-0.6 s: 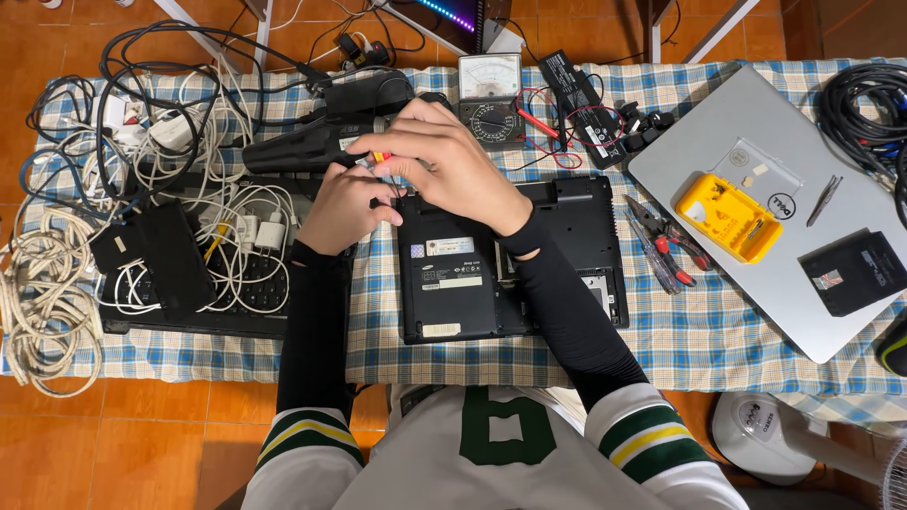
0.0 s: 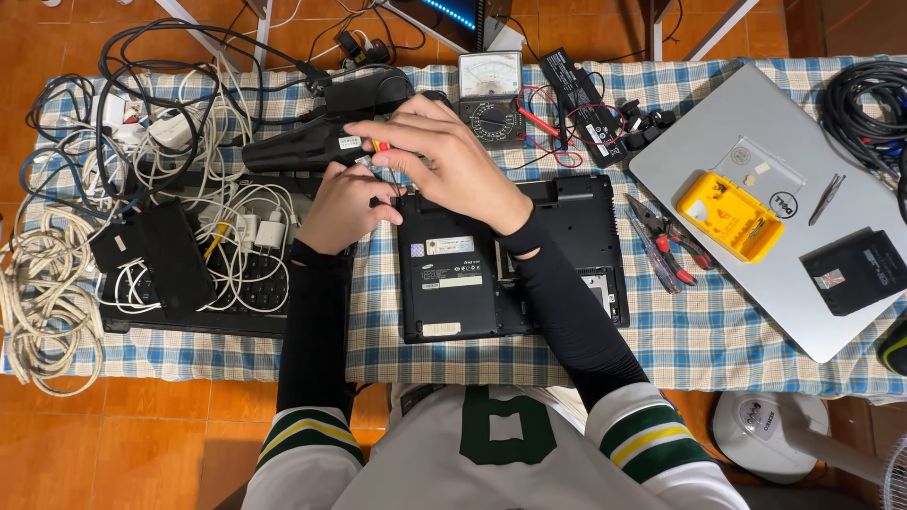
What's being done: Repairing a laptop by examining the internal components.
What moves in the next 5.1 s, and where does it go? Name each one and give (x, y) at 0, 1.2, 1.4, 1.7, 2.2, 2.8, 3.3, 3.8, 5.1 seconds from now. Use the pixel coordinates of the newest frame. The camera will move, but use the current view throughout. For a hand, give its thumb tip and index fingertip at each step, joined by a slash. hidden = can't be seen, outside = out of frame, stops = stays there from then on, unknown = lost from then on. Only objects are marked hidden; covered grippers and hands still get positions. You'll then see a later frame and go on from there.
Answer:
red and yellow screwdriver: (384, 156) (385, 150) (385, 145) (387, 149) (389, 150) (387, 146) (387, 145) (389, 145) (397, 138)
right hand: (376, 164)/(354, 129) (375, 160)/(352, 119) (378, 153)/(354, 115) (382, 153)/(357, 117) (384, 154)/(361, 125) (382, 148)/(373, 120) (384, 146)/(362, 114) (373, 156)/(358, 119) (386, 140)/(368, 99)

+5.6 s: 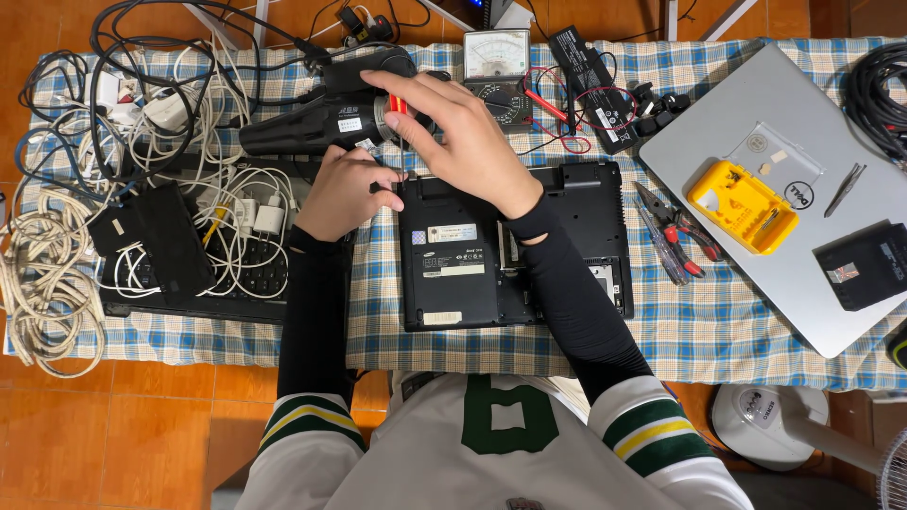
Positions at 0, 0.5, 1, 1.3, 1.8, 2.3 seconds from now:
right hand: (388, 122)/(368, 73) (387, 123)/(366, 74) (384, 128)/(364, 94) stops

